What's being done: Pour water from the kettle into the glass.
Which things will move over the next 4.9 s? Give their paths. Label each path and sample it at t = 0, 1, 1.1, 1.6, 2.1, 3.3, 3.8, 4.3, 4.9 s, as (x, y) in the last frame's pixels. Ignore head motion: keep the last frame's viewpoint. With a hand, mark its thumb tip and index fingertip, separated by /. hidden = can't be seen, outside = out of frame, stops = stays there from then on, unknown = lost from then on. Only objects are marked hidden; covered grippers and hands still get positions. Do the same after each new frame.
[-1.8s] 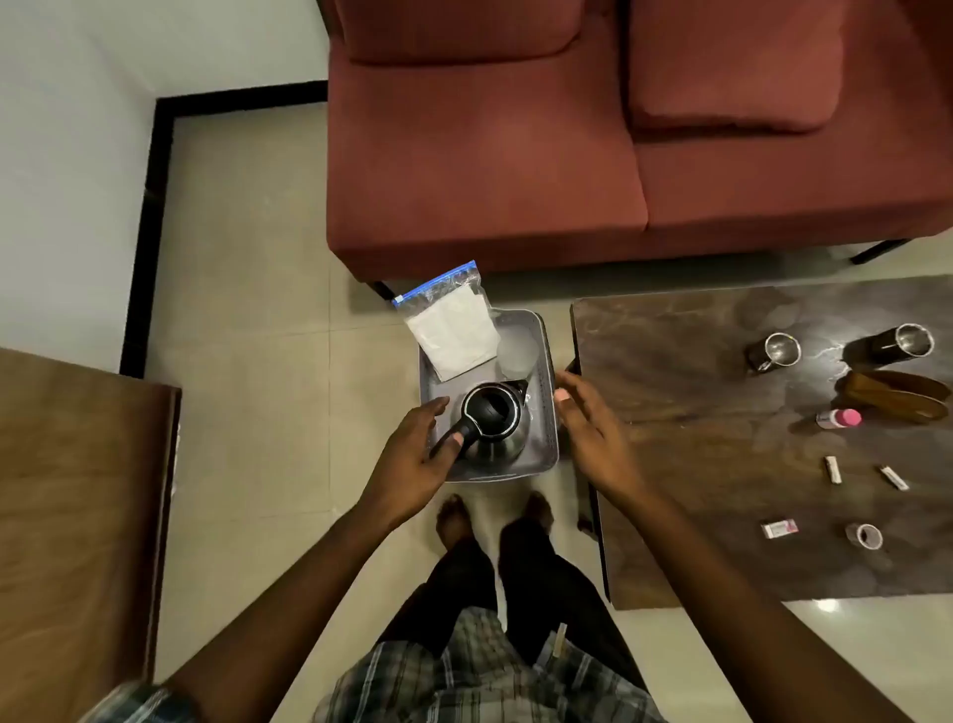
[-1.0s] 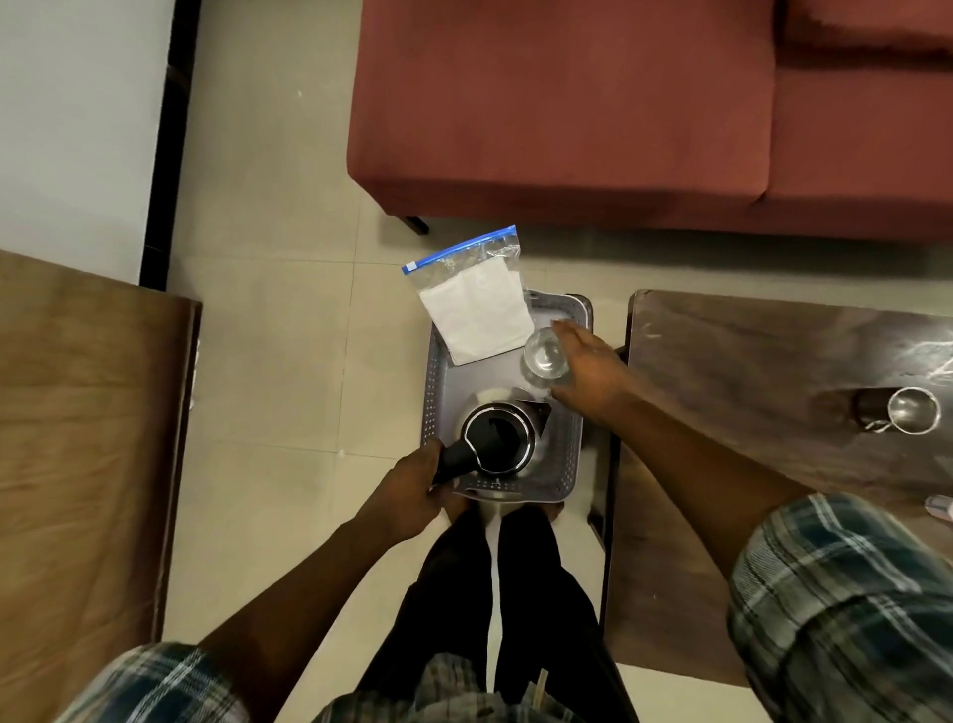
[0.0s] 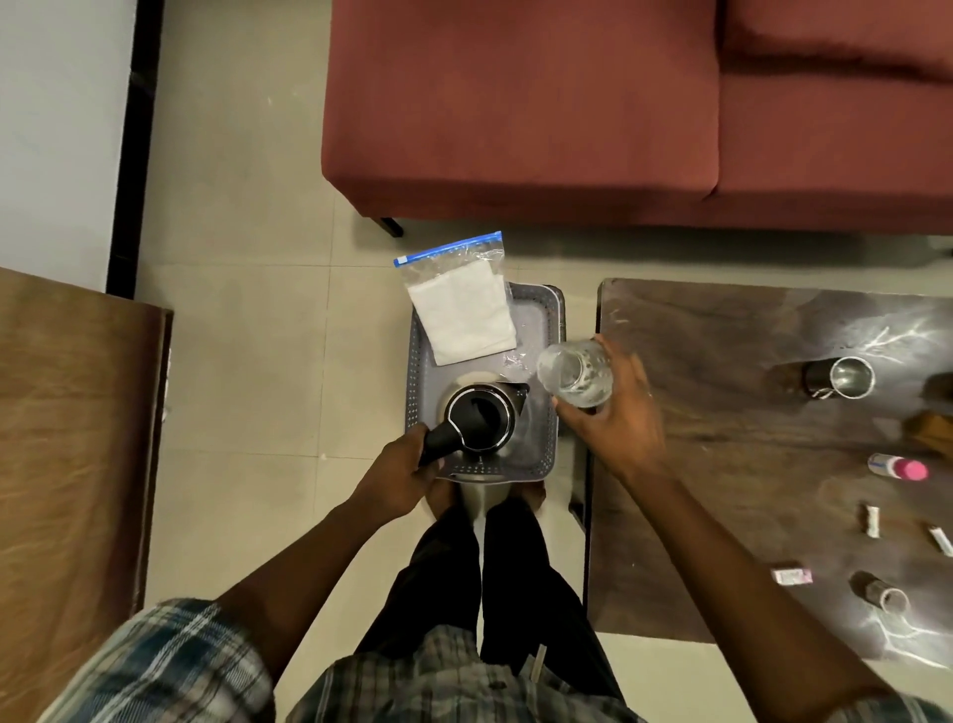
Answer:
steel electric kettle with black handle: (476, 417) (476, 417) (462, 423) (347, 470) (228, 588) hidden hidden hidden hidden
clear drinking glass: (575, 373) (660, 491) (674, 493) (684, 501) (696, 462) (653, 475) (633, 481) (618, 486) (614, 470)
left hand: (436, 461)/(427, 451) (425, 466)/(430, 442) (403, 476)/(398, 440) (169, 534)/(181, 486) unknown
right hand: (553, 400)/(594, 339) (608, 516)/(685, 452) (618, 520)/(706, 451) (593, 542)/(716, 416) (585, 512)/(749, 344) (520, 539)/(707, 297) (497, 546)/(690, 302) (489, 554)/(682, 315) (488, 531)/(679, 311)

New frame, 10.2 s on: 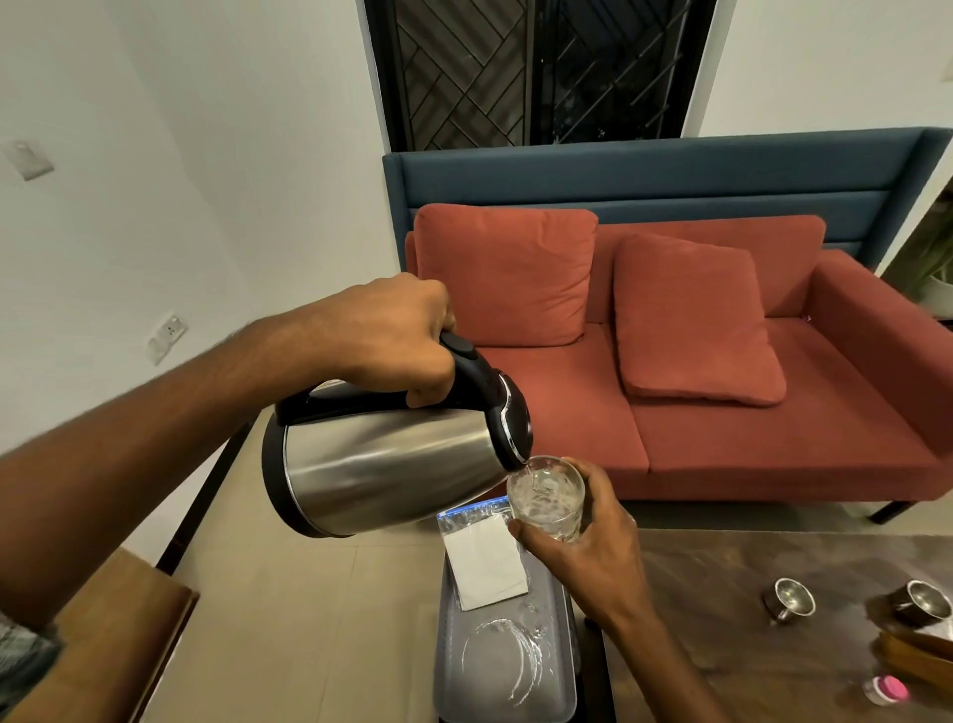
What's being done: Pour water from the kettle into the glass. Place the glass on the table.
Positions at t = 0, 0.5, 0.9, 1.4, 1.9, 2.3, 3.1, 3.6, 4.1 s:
steel electric kettle with black handle: (396, 452) (398, 454) (394, 459) (397, 463) (412, 507) (438, 581) (503, 641) (516, 664) (502, 662)
clear drinking glass: (546, 498) (548, 502) (543, 506) (543, 507) (558, 524) (577, 565) (571, 627) (567, 644) (575, 648)
left hand: (415, 399)/(415, 373) (420, 401)/(422, 378) (421, 406)/(422, 383) (415, 407)/(414, 384) (388, 461)/(379, 448) (398, 555)/(405, 541) (459, 649)/(464, 631) (461, 673)/(474, 647) (451, 672)/(456, 627)
right hand: (512, 531)/(556, 468) (513, 536)/(557, 472) (512, 541)/(554, 475) (510, 542)/(552, 477) (521, 558)/(567, 497) (536, 602)/(586, 534) (533, 661)/(590, 599) (532, 676)/(586, 618) (534, 674)/(599, 622)

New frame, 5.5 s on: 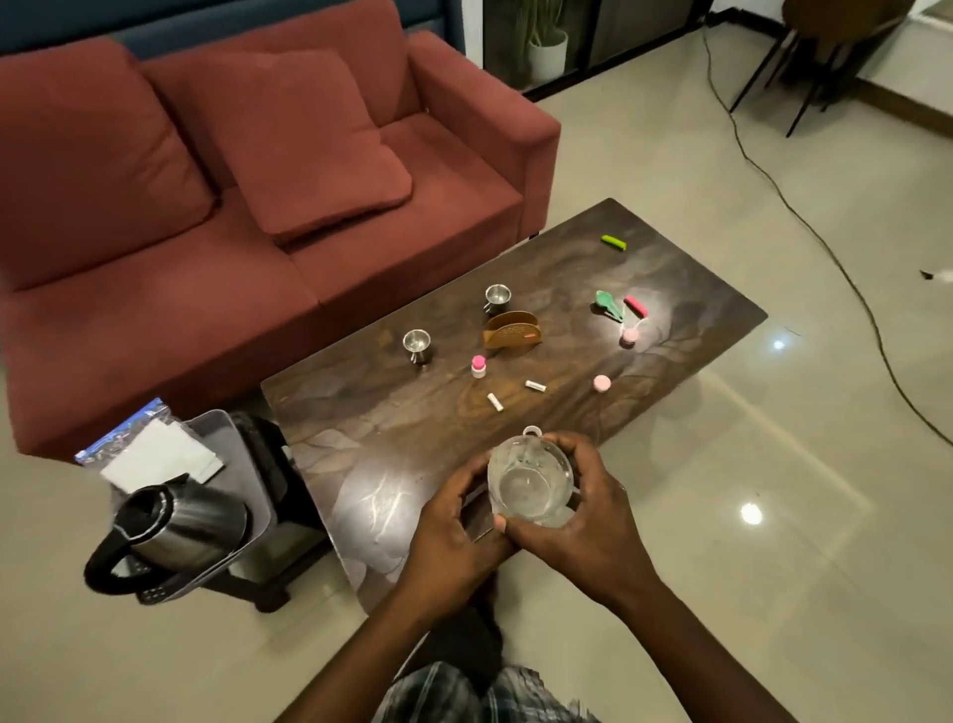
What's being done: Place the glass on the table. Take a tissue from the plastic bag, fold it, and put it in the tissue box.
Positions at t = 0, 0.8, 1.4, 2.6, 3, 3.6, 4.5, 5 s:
clear drinking glass: (530, 480) (594, 313) (579, 311) (568, 316) stops
left hand: (528, 519)/(502, 451) (595, 323)/(578, 292) (574, 325)/(563, 299) (576, 327)/(550, 304) (570, 342)/(549, 329) (410, 488)/(383, 471) (152, 546)/(128, 534) (29, 497)/(18, 486)
right hand: (497, 522)/(539, 441) (582, 328)/(600, 277) (575, 319)/(579, 286) (573, 316)/(580, 282) (577, 311)/(579, 287) (436, 454)/(424, 438) (221, 483)/(209, 474) (149, 429)/(150, 420)

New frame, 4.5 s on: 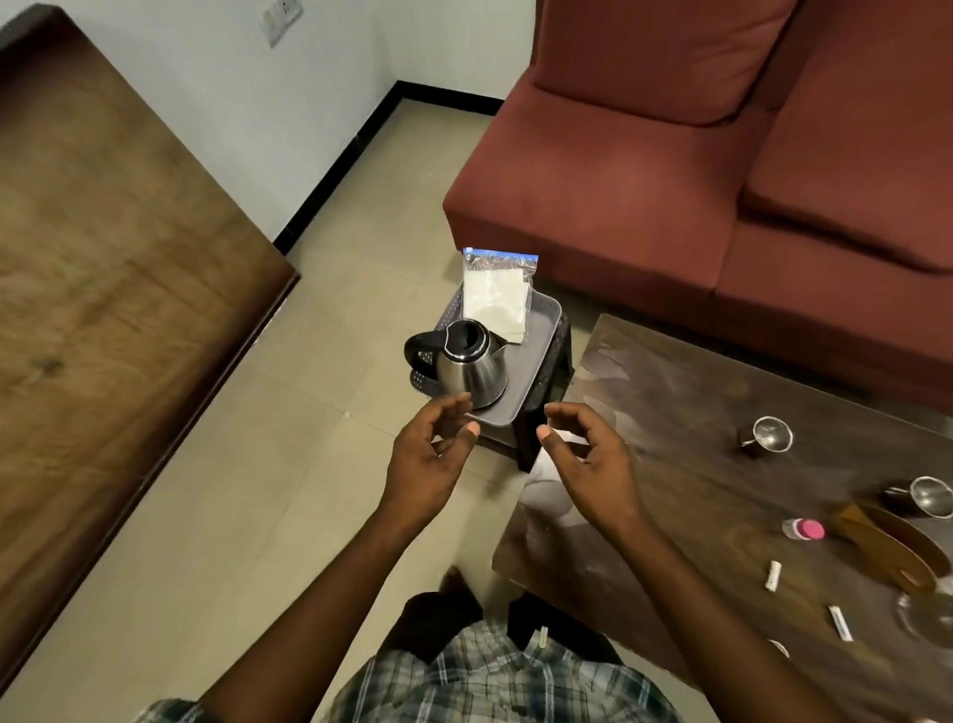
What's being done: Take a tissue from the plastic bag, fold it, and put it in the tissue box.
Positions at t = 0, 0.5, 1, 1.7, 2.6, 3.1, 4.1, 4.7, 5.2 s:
blue-zip plastic bag of tissues: (497, 295) (497, 295) (497, 295) (494, 304) (583, 275) (652, 390) (577, 387) (555, 373) (533, 361)
left hand: (471, 425)/(468, 398) (443, 286)/(444, 271) (457, 261)/(453, 250) (467, 267)/(470, 262) (520, 201)/(521, 188) (595, 308)/(600, 296) (539, 312)/(546, 305) (452, 285)/(461, 270) (447, 269)/(460, 257)
right hand: (545, 431)/(545, 414) (534, 312)/(540, 303) (522, 263)/(532, 256) (520, 282)/(524, 282) (667, 253)/(665, 243) (800, 378)/(808, 351) (575, 317)/(566, 300) (687, 359)/(677, 337) (644, 383)/(636, 370)

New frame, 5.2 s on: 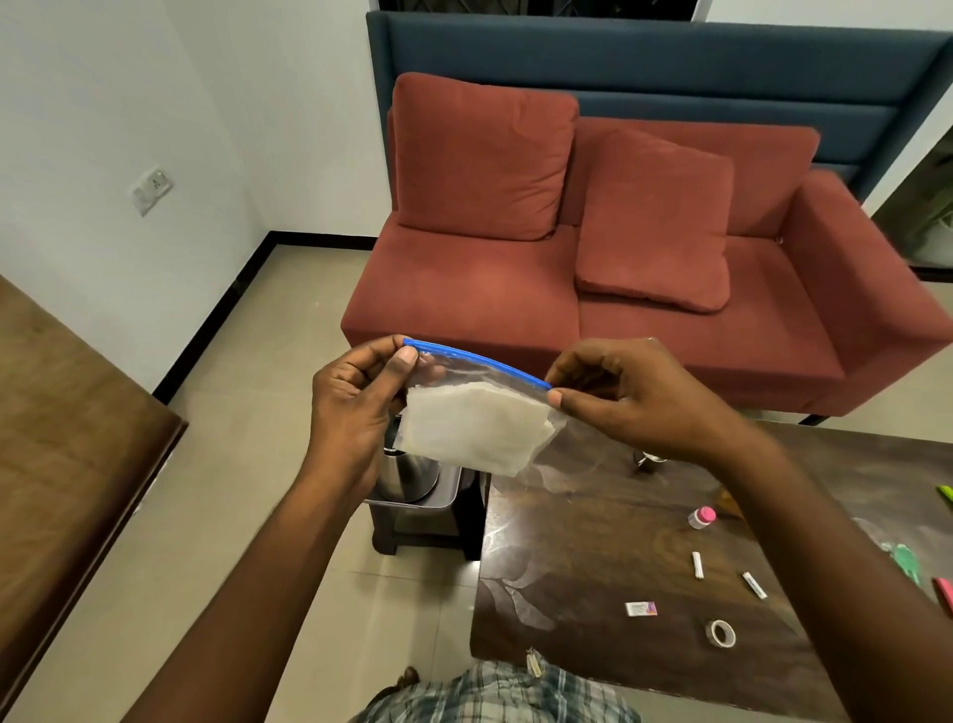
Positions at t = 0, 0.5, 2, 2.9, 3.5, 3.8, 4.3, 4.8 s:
blue-zip plastic bag of tissues: (476, 411) (482, 430) (491, 453) (480, 443) (491, 445) (484, 449) (477, 472) (488, 495)
left hand: (409, 354)/(416, 345) (435, 353)/(423, 377) (472, 395)/(479, 404) (475, 404)/(484, 409) (479, 414)/(478, 418) (465, 420)/(457, 409) (467, 427)/(469, 410) (478, 438)/(462, 428)
right hand: (555, 396)/(548, 389) (495, 386)/(492, 395) (484, 399)/(517, 444) (485, 418)/(487, 422) (493, 437)/(491, 435) (517, 431)/(518, 428) (516, 426)/(503, 417) (504, 440)/(525, 429)

